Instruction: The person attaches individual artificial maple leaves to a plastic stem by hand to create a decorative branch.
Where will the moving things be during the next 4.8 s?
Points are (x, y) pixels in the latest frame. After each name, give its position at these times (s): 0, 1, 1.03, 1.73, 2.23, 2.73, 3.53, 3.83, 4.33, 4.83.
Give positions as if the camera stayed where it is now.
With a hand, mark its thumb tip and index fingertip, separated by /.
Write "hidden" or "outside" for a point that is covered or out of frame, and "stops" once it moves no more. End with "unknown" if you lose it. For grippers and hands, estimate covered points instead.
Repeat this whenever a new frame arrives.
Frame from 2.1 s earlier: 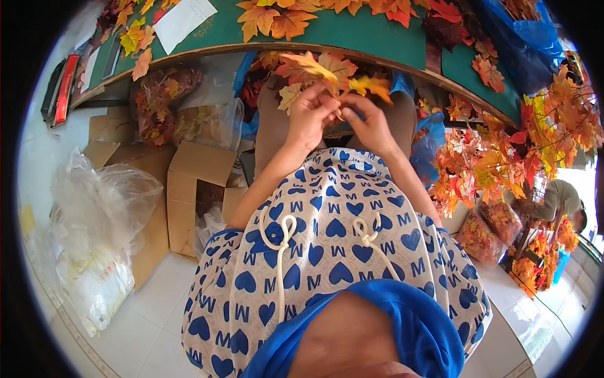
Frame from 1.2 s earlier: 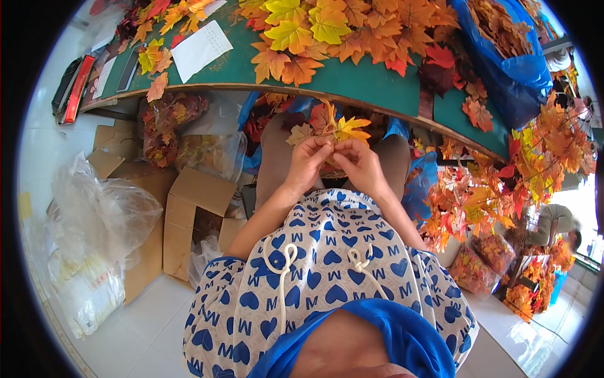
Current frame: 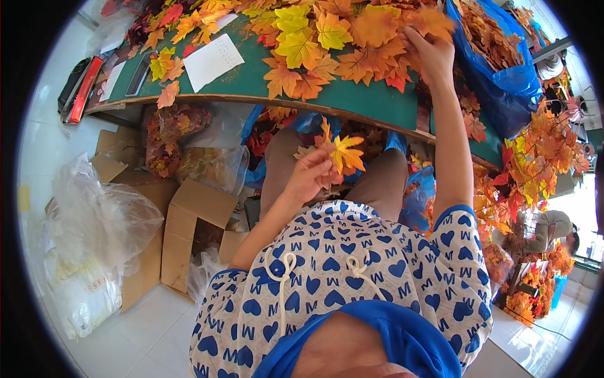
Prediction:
artificial maple branch with plastic stem: (333, 156) (340, 145) (340, 145) (339, 144) (339, 143) (340, 146) (322, 141) (327, 137) (331, 139) (332, 140)
orange maple leaf sprig: (404, 26) (367, 143) (367, 143) (365, 142) (358, 143) (355, 145) (318, 132) (319, 128) (318, 125) (327, 132)
left hand: (330, 163)/(335, 148) (352, 155)/(348, 138) (352, 155)/(349, 138) (351, 155)/(348, 138) (351, 156)/(351, 144) (348, 161)/(351, 148) (315, 137)/(315, 126) (313, 141)/(319, 129) (332, 162)/(342, 152) (336, 163)/(340, 157)
right hand: (407, 33)/(408, 32) (366, 152)/(362, 149) (366, 152)/(362, 148) (365, 152)/(361, 151) (359, 155)/(357, 153) (356, 158)/(356, 156) (338, 184)/(332, 176) (341, 178)/(337, 170) (342, 179)/(335, 177) (359, 177)/(350, 174)

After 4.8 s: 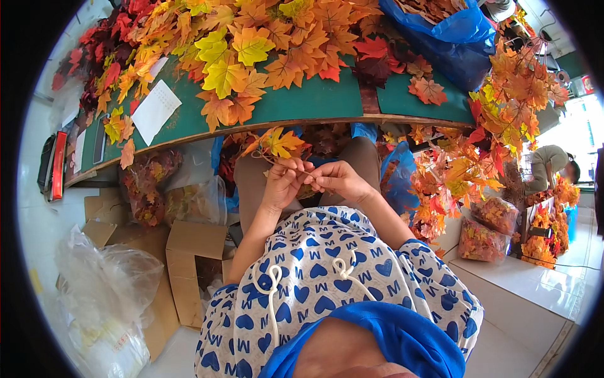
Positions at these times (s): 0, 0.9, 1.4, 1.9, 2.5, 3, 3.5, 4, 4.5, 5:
artificial maple branch with plastic stem: (281, 153) (298, 158) (291, 160) (292, 159) (295, 153) (291, 158) stops
orange maple leaf sprig: (274, 146) (289, 147) (283, 145) (282, 147) (278, 141) (273, 140) (275, 141) (275, 140) (274, 140) (267, 141)
red and burgundy maple leaf sprig: (373, 51) (373, 51) (377, 40) (384, 18) (328, 116) (321, 142) (318, 144) (319, 143) (318, 146) (322, 154)
left hand: (292, 173)/(294, 167) (304, 182)/(307, 176) (297, 180)/(300, 173) (294, 183)/(299, 172) (297, 169)/(295, 156) (299, 169)/(296, 157) (301, 170)/(298, 157) (301, 169)/(298, 156) (299, 169)/(297, 159) (298, 168)/(297, 165)
right hand: (319, 180)/(309, 181) (401, 50)/(399, 43) (404, 35)/(403, 33) (406, 29)/(406, 28) (322, 138)/(320, 137) (312, 159)/(309, 158) (313, 160)/(307, 160) (314, 160)/(308, 161) (309, 165)/(305, 167) (308, 167)/(304, 172)

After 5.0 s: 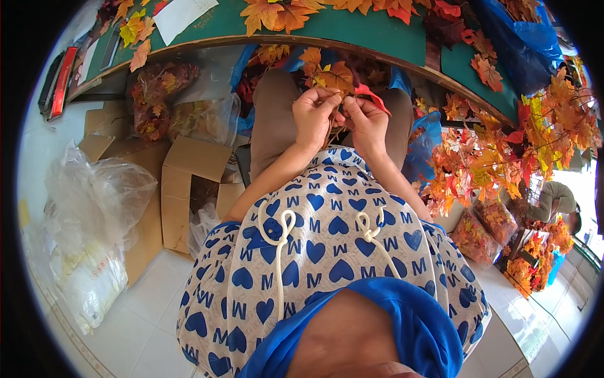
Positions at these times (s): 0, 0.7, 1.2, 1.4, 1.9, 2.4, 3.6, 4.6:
artificial maple branch with plastic stem: (333, 85) (327, 80) (339, 87) (334, 88) (340, 92) (337, 96) (339, 100) (337, 90)
red and burgundy maple leaf sprig: (365, 92) (354, 79) (351, 75) (342, 73) (353, 86) (351, 91) (351, 97) (319, 65)
coral red maple leaf sprig: (487, 72) (487, 72) (487, 72) (487, 72) (484, 68) (483, 55) (482, 47) (361, 82)
left hand: (339, 97)/(339, 94) (331, 86)/(330, 85) (331, 96)/(340, 98) (329, 96)/(336, 94) (333, 108)/(335, 100) (331, 110)/(331, 103) (331, 113)/(332, 106) (350, 103)/(346, 90)
right hand: (350, 100)/(343, 104) (340, 107)/(332, 113) (341, 111)/(331, 114) (340, 109)/(331, 111) (505, 65)/(506, 63) (495, 56)/(498, 52) (496, 47)/(495, 40) (363, 93)/(357, 92)

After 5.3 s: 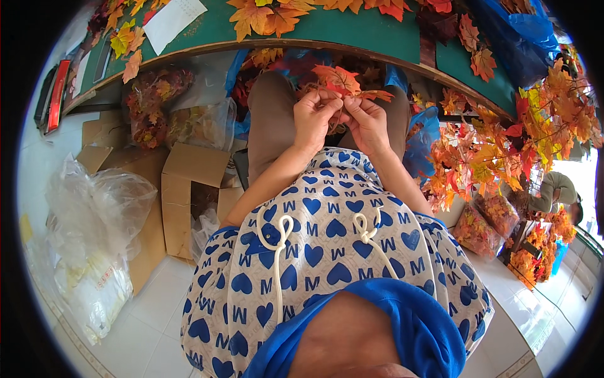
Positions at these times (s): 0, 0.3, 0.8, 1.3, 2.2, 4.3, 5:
artificial maple branch with plastic stem: (328, 90) (335, 84) (325, 89) (329, 84) (335, 82) (316, 85) (324, 79)
red and burgundy maple leaf sprig: (304, 68) (303, 69) (293, 79) (296, 75) (301, 68) (331, 71) (351, 71)
coral red maple leaf sprig: (349, 85) (351, 84) (337, 88) (348, 82) (344, 83) (294, 69) (307, 64)
tan maple leaf: hidden hidden hidden hidden hidden (524, 1) (364, 95)
left hand: (340, 100)/(338, 96) (337, 96)/(335, 97) (334, 102)/(332, 101) (337, 96)/(336, 96) (337, 103)/(338, 95) (316, 103)/(319, 89) (333, 101)/(333, 80)
right hand: (351, 100)/(345, 101) (348, 107)/(345, 108) (344, 109)/(340, 107) (349, 103)/(344, 103) (348, 102)/(348, 99) (525, 18)/(516, 6) (347, 96)/(345, 88)

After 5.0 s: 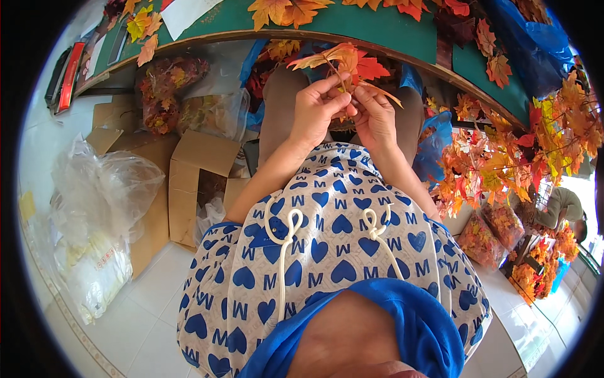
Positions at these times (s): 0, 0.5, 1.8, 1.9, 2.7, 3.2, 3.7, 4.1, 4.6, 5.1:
artificial maple branch with plastic stem: (340, 74) (340, 74) (301, 67) (300, 67) (302, 74) (318, 76) (317, 68) (329, 71) stops
red and burgundy maple leaf sprig: (368, 67) (365, 64) (313, 50) (312, 49) (301, 51) (329, 54) (319, 51) hidden hidden hidden
coral red maple leaf sprig: (324, 58) (324, 59) (269, 52) (268, 51) (272, 60) (296, 68) (287, 54) (296, 56) stops
tan maple leaf: (379, 93) (379, 93) (335, 73) (334, 73) (322, 69) (338, 82) (346, 69) hidden hidden hidden
yellow-green maple leaf sprig: outside outside outside outside outside outside (406, 14) (365, 70) (362, 67) (360, 66)
left hand: (348, 96)/(349, 75) (347, 95)/(347, 76) (299, 70)/(298, 53) (297, 69)/(297, 53) (314, 93)/(316, 88) (318, 99)/(322, 94) (332, 91)/(332, 81) (350, 95)/(348, 77) stops
right hand: (362, 92)/(361, 84) (363, 91)/(361, 86) (337, 110)/(337, 96) (334, 109)/(332, 98) (349, 95)/(346, 87) outside (386, 19)/(386, 16) (367, 87)/(363, 89) (363, 88)/(359, 94) (359, 89)/(355, 95)

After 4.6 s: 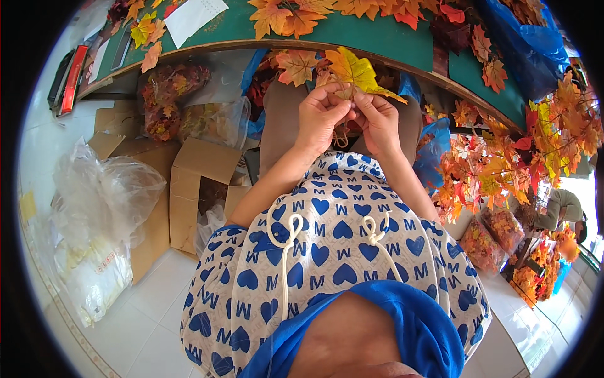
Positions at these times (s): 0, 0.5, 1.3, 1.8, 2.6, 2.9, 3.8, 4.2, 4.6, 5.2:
artificial maple branch with plastic stem: (327, 80) (325, 79) (329, 87) (304, 89) (293, 88) (294, 85) (296, 82) (290, 78) (317, 81) (319, 84)
red and burgundy maple leaf sprig: hidden hidden hidden hidden hidden hidden (264, 62) (256, 71) hidden hidden
coral red maple leaf sprig: (297, 67) (296, 66) (300, 70) hidden hidden hidden (256, 95) (255, 105) (276, 102) (281, 107)
tan maple leaf: hidden hidden (352, 76) (309, 76) (304, 76) (307, 73) (287, 67) (274, 63) (284, 61) (285, 65)
yellow-green maple leaf sprig: (361, 76) (359, 75) (346, 89) (301, 87) (291, 92) (293, 88) (316, 65) (316, 59) (330, 58) (331, 62)
yellow-orange maple leaf sprig: outside outside outside outside outside outside outside outside (350, 80) (358, 83)
left hand: (349, 103)/(346, 86) (346, 102)/(344, 86) (334, 111)/(334, 109) (299, 108)/(302, 107) (292, 112)/(296, 111) (293, 110)/(300, 111) (308, 103)/(315, 87) (323, 98)/(321, 85) (346, 98)/(343, 88) (353, 104)/(348, 91)
right hand: (361, 96)/(357, 102) (358, 97)/(354, 103) (339, 102)/(340, 105) (256, 41)/(255, 36) outside outside outside outside (359, 92)/(358, 86) (367, 94)/(362, 90)

